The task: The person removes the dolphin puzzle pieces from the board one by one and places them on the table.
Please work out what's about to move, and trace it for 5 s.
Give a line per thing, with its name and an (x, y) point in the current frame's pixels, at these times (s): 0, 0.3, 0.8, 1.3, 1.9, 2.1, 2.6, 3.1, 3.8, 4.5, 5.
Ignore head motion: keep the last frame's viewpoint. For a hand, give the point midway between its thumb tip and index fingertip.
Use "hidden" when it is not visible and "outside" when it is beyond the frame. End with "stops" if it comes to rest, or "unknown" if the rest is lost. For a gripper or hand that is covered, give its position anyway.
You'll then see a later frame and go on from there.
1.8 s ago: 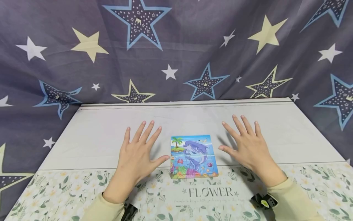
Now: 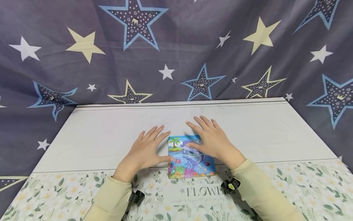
palm tree puzzle piece: (175, 143) (175, 143) (175, 143) (175, 143) (175, 144) (176, 143) (176, 142) (177, 141) (188, 129) (204, 122) (216, 123)
right hand: (183, 133) (179, 136) (174, 141) (172, 144) (171, 144) (171, 144) (171, 143) (172, 140) (184, 127) (201, 118) (212, 117)

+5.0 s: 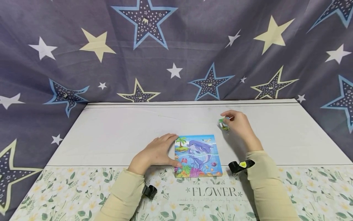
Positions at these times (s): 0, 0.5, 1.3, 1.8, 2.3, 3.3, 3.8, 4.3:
right hand: (219, 117) (222, 121) (207, 122) (192, 130) (185, 140) (184, 145) (186, 141) (189, 139)

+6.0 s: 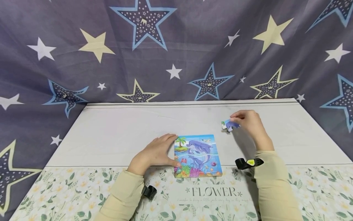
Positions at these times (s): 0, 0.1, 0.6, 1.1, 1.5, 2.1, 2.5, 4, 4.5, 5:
dolphin head puzzle piece: (232, 125) (234, 124) (240, 122) (241, 123) (240, 124) hidden hidden (240, 123) stops
right hand: (227, 118) (230, 118) (240, 117) (242, 120) (240, 119) (223, 117) (214, 122) (201, 144) (200, 143) (202, 140)

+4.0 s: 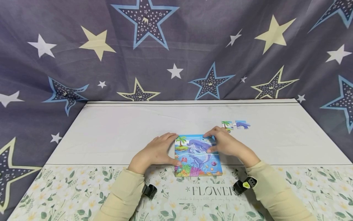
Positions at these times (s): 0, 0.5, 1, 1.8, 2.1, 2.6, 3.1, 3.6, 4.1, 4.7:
sky and dolphin back puzzle piece: (208, 141) (208, 140) (206, 140) (212, 137) (220, 134) (233, 131) (243, 127) (254, 125) stops
right hand: (201, 144) (200, 142) (202, 140) (209, 134) (218, 132) (231, 128) (241, 124) (249, 121) (253, 119) (253, 121)

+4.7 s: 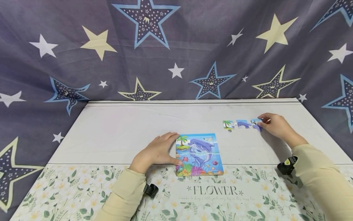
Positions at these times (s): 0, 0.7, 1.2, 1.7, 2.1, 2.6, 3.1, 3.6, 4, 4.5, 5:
shore and blue water puzzle piece: (184, 153) (184, 153) (184, 153) (184, 153) (184, 153) (184, 153) (184, 153) (184, 153) (185, 152) (187, 151) (195, 147)
right hand: (254, 121) (253, 119) (237, 123) (218, 130) (202, 136) (189, 145) (182, 153) (182, 152) (184, 150) (187, 150) (196, 144)

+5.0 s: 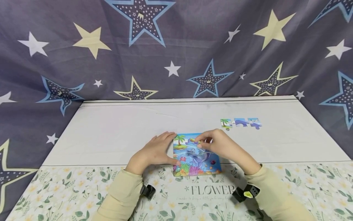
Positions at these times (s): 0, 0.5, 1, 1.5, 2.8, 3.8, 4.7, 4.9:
shore and blue water puzzle piece: (192, 146) (204, 140) (216, 136) (224, 134) (229, 136) hidden (229, 136) (229, 136)
right hand: (193, 144) (202, 137) (215, 130) (222, 128) (227, 129) (212, 132) (193, 147) (192, 147)

